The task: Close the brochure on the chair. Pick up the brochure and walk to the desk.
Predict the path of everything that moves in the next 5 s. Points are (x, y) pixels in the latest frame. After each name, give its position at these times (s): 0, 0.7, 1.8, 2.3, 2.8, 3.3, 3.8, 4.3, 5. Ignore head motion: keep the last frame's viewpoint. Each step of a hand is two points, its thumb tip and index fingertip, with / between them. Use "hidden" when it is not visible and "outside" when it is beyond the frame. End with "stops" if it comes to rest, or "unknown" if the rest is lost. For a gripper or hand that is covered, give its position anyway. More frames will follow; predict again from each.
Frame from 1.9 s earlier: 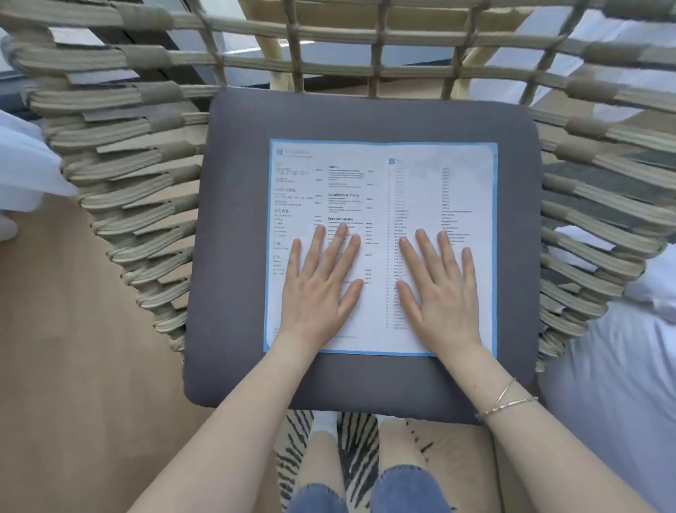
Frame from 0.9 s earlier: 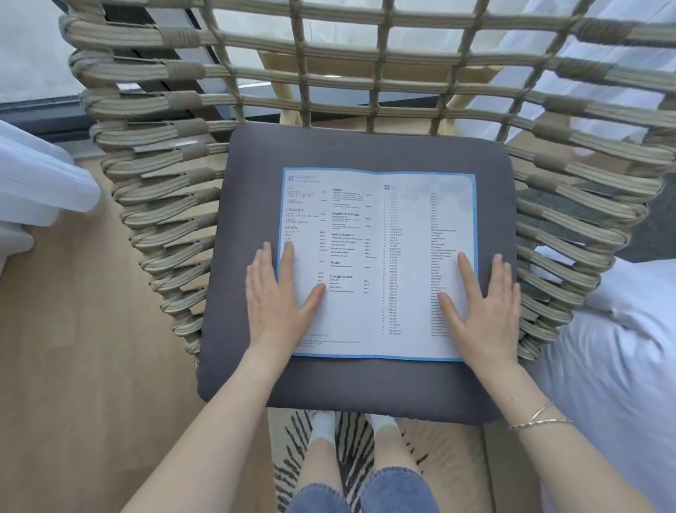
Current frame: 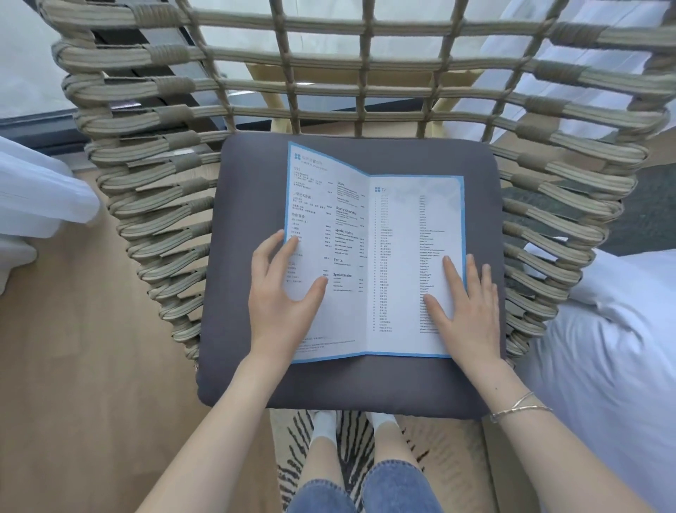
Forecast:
white brochure with blue border: (372, 259) (440, 259) (420, 261) stops
left hand: (317, 279)/(293, 241) (452, 282)/(450, 228) (405, 236)/(400, 203) (397, 215)/(390, 187) (383, 217)/(374, 187) (398, 303)/(397, 266) (391, 320)/(387, 284) (378, 322)/(371, 285) (397, 286)/(385, 246)
right hand: (429, 295)/(448, 260) (478, 274)/(472, 246) (430, 228)/(436, 195) (412, 213)/(417, 185) (430, 214)/(439, 183) (425, 294)/(433, 259) (421, 311)/(436, 277) (432, 316)/(446, 281) (434, 280)/(447, 247)

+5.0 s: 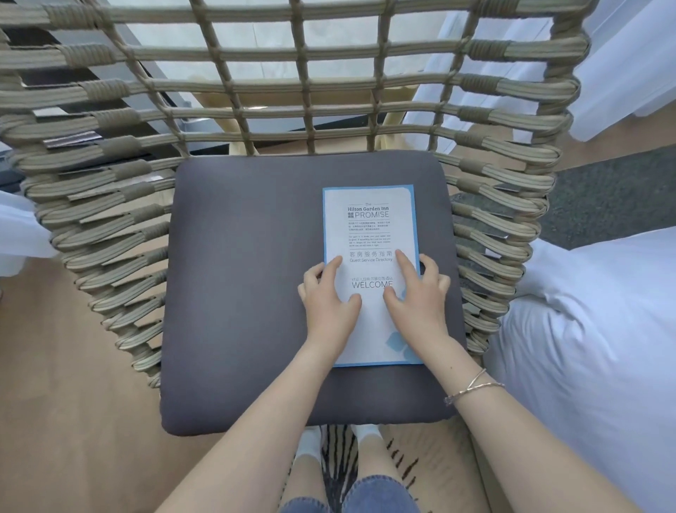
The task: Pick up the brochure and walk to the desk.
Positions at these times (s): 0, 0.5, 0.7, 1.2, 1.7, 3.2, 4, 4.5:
white brochure with blue border: (371, 271) (364, 273) (367, 230) hidden hidden hidden hidden hidden
left hand: (353, 296)/(339, 258) (331, 302)/(330, 253) (315, 274)/(310, 199) unknown
right hand: (389, 286)/(399, 253) (407, 287)/(408, 251) (423, 271)/(433, 197) unknown

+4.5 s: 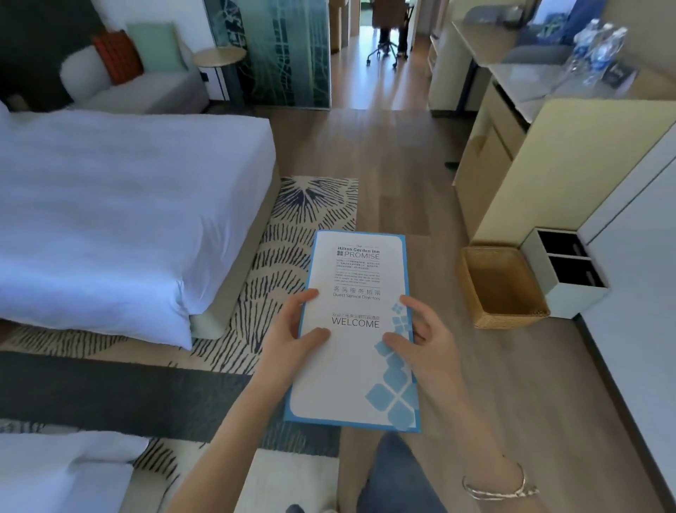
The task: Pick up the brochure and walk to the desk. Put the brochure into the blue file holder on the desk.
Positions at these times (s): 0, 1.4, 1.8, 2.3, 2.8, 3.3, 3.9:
white brochure with blue border: (356, 322) (386, 63) (390, 37) (391, 29) (421, 17) (464, 11) (502, 10)
left hand: (324, 333)/(319, 298) (374, 67)/(372, 56) (382, 37)/(378, 30) (383, 30)/(382, 22) (413, 14)/(417, 11) (456, 10)/(463, 4) (496, 8)/(505, 3)
right hand: (385, 335)/(399, 302) (397, 66)/(403, 56) (399, 43)/(403, 34) (398, 33)/(403, 26) (425, 22)/(434, 16) (465, 18)/(476, 13) (501, 15)/(511, 10)

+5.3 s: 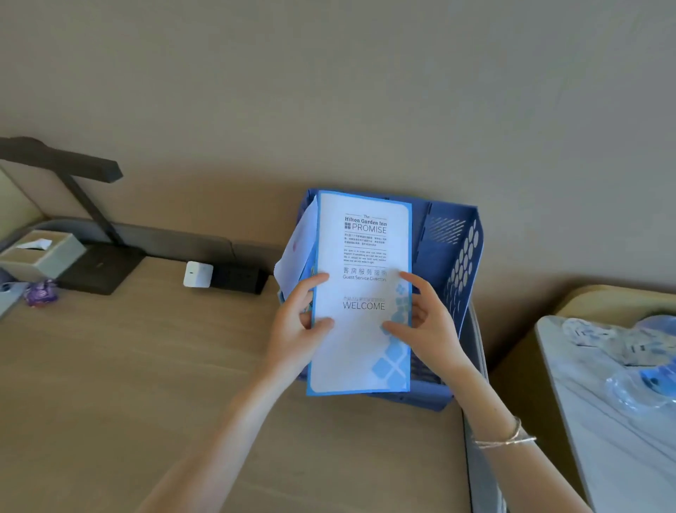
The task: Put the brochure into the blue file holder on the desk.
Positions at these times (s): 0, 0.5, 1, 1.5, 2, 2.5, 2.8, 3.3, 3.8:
white brochure with blue border: (362, 296) (337, 256) (323, 269) (316, 277) (312, 278) (315, 273) stops
left hand: (326, 324)/(330, 280) (321, 295)/(317, 262) (323, 319)/(320, 293) (324, 326)/(318, 297) (325, 325)/(312, 289) (328, 319)/(316, 284) (327, 319)/(314, 284) (330, 317)/(319, 282) (332, 322)/(317, 287)
right hand: (385, 327)/(399, 276) (361, 278)/(362, 235) (344, 286)/(338, 248) (337, 293)/(328, 255) (337, 294)/(326, 255) (340, 290)/(329, 251) (340, 290)/(329, 251) (341, 289)/(331, 251) (345, 289)/(337, 250)

